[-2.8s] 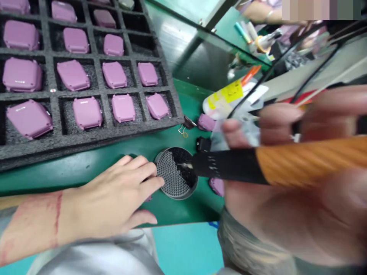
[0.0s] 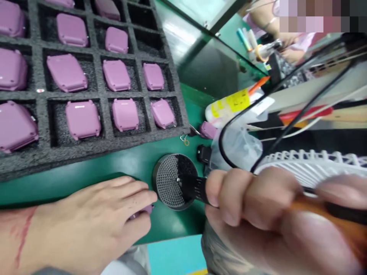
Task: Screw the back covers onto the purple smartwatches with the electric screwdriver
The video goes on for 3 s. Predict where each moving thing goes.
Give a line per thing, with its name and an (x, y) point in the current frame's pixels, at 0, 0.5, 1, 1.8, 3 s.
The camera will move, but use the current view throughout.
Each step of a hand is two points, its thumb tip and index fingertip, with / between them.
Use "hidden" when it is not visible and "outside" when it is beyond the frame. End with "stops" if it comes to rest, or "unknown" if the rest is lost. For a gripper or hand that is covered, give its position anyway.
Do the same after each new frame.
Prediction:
orange and black electric screwdriver: (287, 210) (290, 207) (284, 204) hidden (217, 110)
purple smartwatch: (142, 209) (137, 204) (138, 201) (140, 200) (129, 202)
left hand: (137, 225)/(148, 215) (145, 217)/(149, 208) (144, 211)/(151, 203) (142, 208)/(152, 201) (71, 207)/(55, 167)
right hand: (298, 214)/(343, 205) (265, 198)/(296, 194) (253, 196)/(291, 183) (234, 187)/(331, 143) (204, 97)/(240, 72)

